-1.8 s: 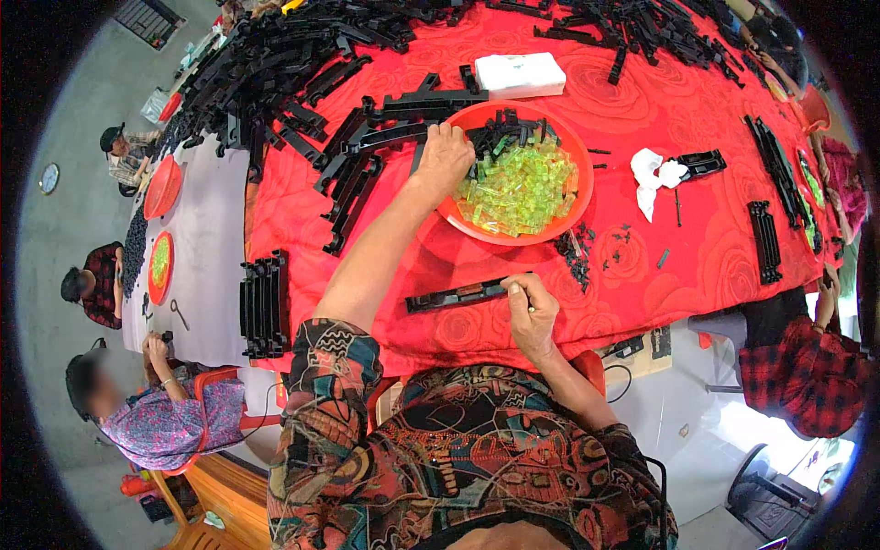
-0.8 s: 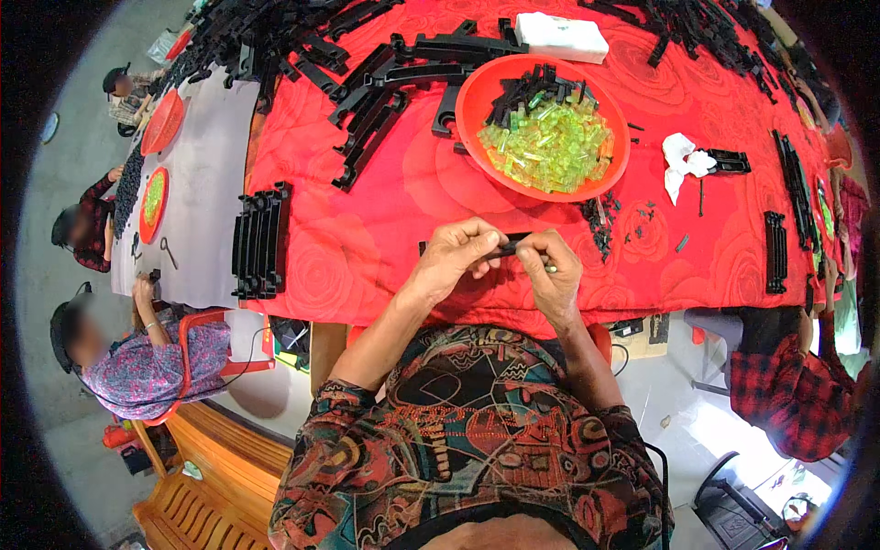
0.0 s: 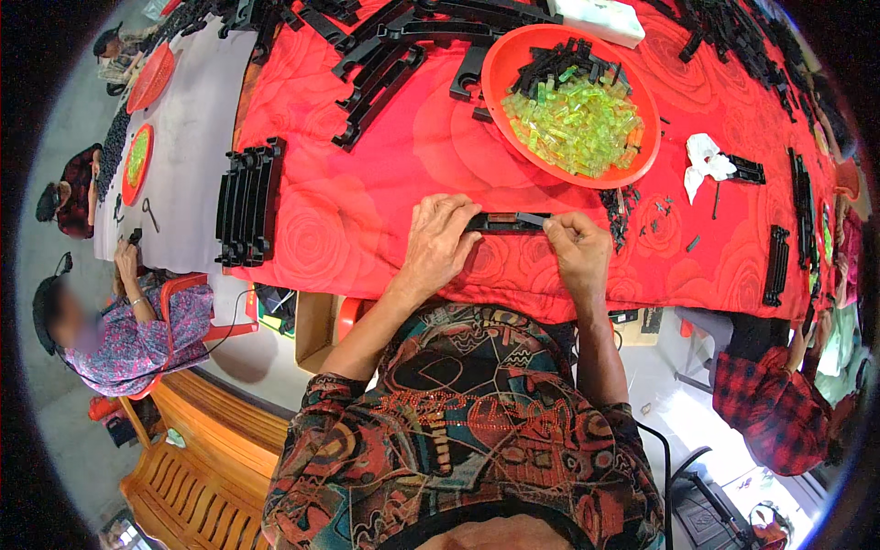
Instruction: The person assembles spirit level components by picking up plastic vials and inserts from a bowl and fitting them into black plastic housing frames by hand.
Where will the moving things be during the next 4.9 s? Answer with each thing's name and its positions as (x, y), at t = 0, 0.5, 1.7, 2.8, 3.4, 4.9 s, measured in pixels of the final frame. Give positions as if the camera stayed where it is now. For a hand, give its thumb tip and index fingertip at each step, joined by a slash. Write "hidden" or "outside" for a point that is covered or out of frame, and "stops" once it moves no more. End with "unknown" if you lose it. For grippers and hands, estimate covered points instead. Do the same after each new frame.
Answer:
small black plastic insert: (531, 219) (502, 221) (504, 221) hidden hidden hidden
left hand: (473, 237)/(476, 207) (472, 235)/(463, 206) (470, 238)/(489, 218) (481, 237)/(501, 223) (479, 236)/(488, 222) (493, 216)/(491, 207)
right hand: (548, 222)/(550, 229) (521, 221)/(528, 228) (519, 217)/(534, 228) (521, 222)/(539, 229) (519, 219)/(538, 228) (516, 217)/(535, 223)

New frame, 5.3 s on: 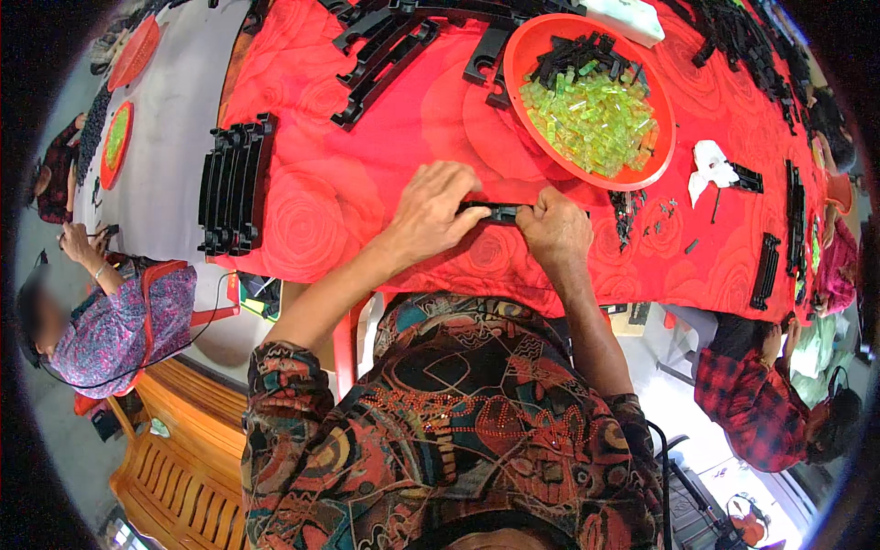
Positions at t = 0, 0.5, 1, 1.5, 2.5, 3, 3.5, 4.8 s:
black plastic housing frame: (512, 214) (515, 211) (515, 216) (516, 214) (538, 220) stops
left hand: (482, 209)/(470, 191) (490, 229)/(505, 212) (481, 225)/(506, 216) (490, 225)/(506, 217) (498, 230)/(513, 218) (505, 233)/(525, 219) stops
right hand: (526, 211)/(542, 216) (525, 211)/(542, 216) (524, 215)/(541, 216) (528, 212)/(546, 220) (620, 194)/(598, 180) (624, 197)/(601, 184) (620, 201)/(601, 189) (613, 195)/(593, 189)

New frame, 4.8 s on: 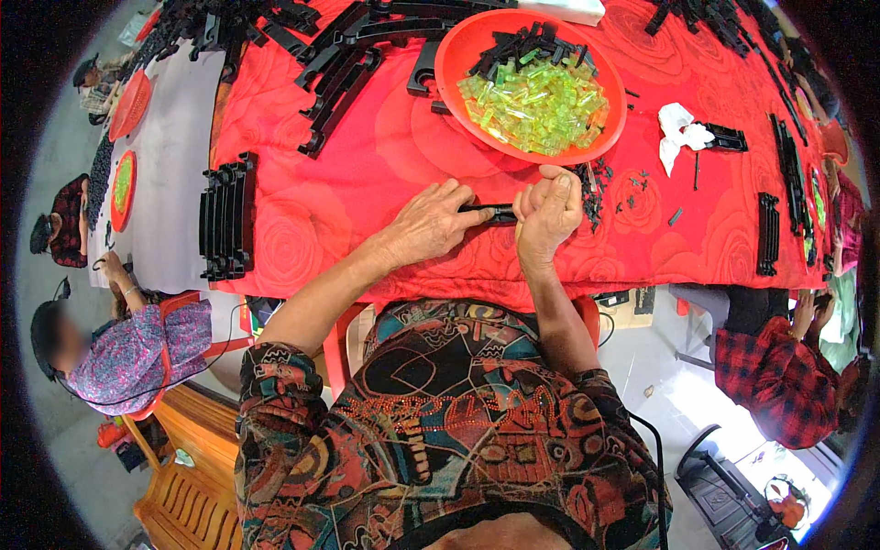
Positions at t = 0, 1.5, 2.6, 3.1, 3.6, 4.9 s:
thin metal rod tool: hidden hidden (524, 275) (527, 276) (523, 276) (511, 218)
left hand: (468, 228)/(488, 215) (461, 230)/(469, 216) (474, 238)/(475, 223) (476, 234)/(476, 221) (479, 236)/(500, 202) (481, 232)/(497, 210)
right hand: (566, 174)/(544, 172) (536, 199)/(522, 200) (520, 214)/(507, 211) (519, 215)/(507, 210) (524, 214)/(509, 215) (538, 182)/(519, 172)

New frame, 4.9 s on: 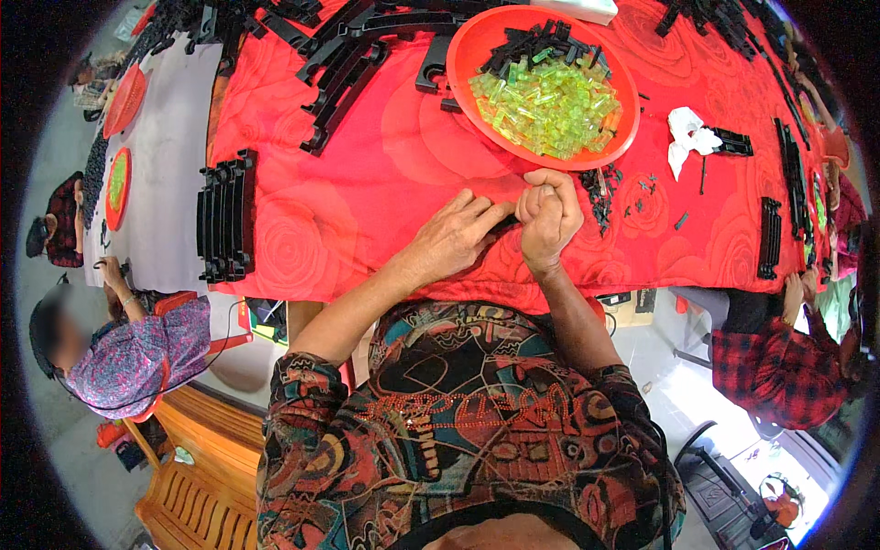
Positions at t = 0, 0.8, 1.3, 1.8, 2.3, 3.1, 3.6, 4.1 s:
left hand: (489, 234)/(505, 212) (476, 240)/(486, 219) (473, 240)/(487, 218) (476, 239)/(501, 217) (481, 245)/(502, 222) stops
right hand: (549, 185)/(530, 175) (571, 180)/(559, 169) (580, 182)/(570, 171) (574, 190)/(565, 177) (574, 200)/(561, 190) (582, 186)/(572, 176) (575, 185)/(562, 177) (576, 186)/(563, 178)

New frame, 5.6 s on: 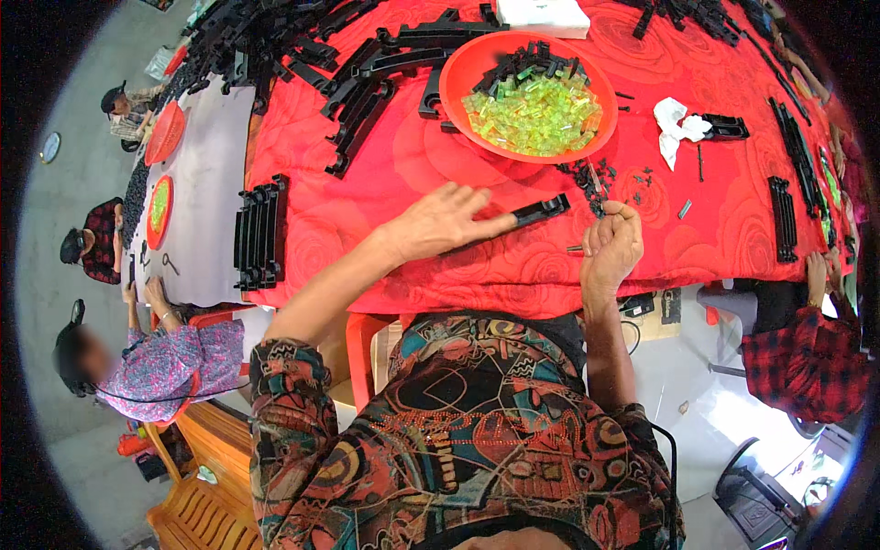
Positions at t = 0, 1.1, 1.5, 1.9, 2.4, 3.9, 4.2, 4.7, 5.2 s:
black plastic housing frame: (505, 223) (488, 232) (495, 233) (500, 232) (503, 231) (493, 233) (500, 240) (288, 221) (277, 223)
thin metal rod tool: (584, 249) (583, 232) (547, 223) (539, 229) (537, 227) hidden hidden (533, 240) (557, 222)
left hand: (468, 222)/(507, 214) (468, 248)/(474, 220) (476, 253)/(481, 237) (478, 252)/(487, 239) (479, 250)/(481, 242) (473, 257)/(475, 241) (479, 261)/(484, 246) (297, 245)/(290, 244) (309, 219)/(295, 213)
right hand: (620, 214)/(609, 205) (620, 202)/(604, 188) (585, 188)/(572, 176) (586, 187)/(561, 184) (583, 184)/(559, 182) (559, 177)/(539, 179) (576, 184)/(562, 183) (574, 183)/(554, 188) (588, 194)/(570, 193)

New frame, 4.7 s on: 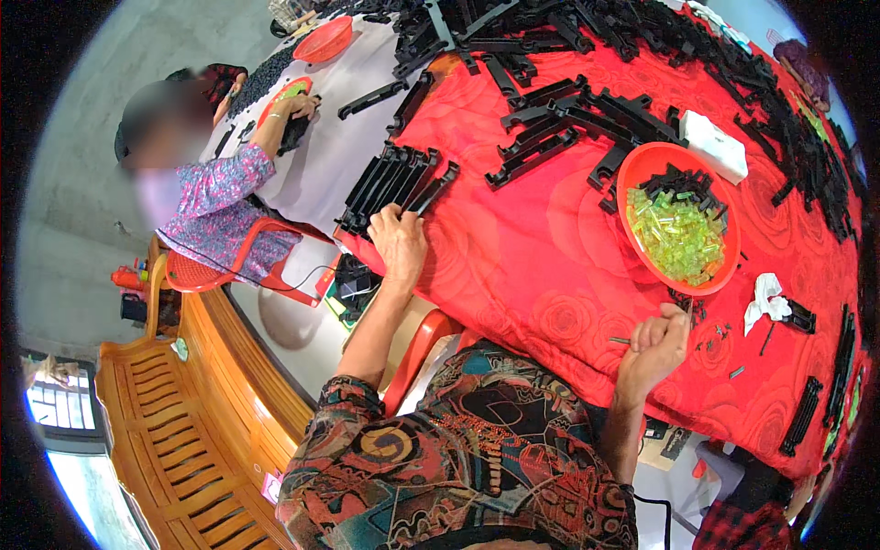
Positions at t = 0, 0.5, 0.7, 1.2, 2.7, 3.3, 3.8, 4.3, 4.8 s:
black plastic housing frame: (532, 158) (532, 158) (532, 158) (529, 175) (620, 297) (611, 311) (608, 326) stops
thin metal rod tool: (628, 341) (650, 335) (647, 337) (649, 347) hidden (711, 296) (628, 349) (616, 345) (611, 343)
yellow-green level vial: hidden hidden hidden hidden hidden (700, 275) (608, 323) stops
left hand: (419, 221)/(414, 217) (445, 207)/(437, 195) (505, 189)/(499, 179) (491, 186)/(490, 182) (583, 300)/(593, 291) (576, 316)/(585, 307) (576, 334)/(589, 319) stops
right hand: (683, 314)/(666, 310) (684, 326)/(671, 317) (676, 328)/(667, 318) (657, 319)/(652, 312) (714, 260)/(716, 242) (699, 278)/(707, 269) (621, 326)/(626, 330) (614, 331)/(620, 331) (606, 327)/(615, 328)

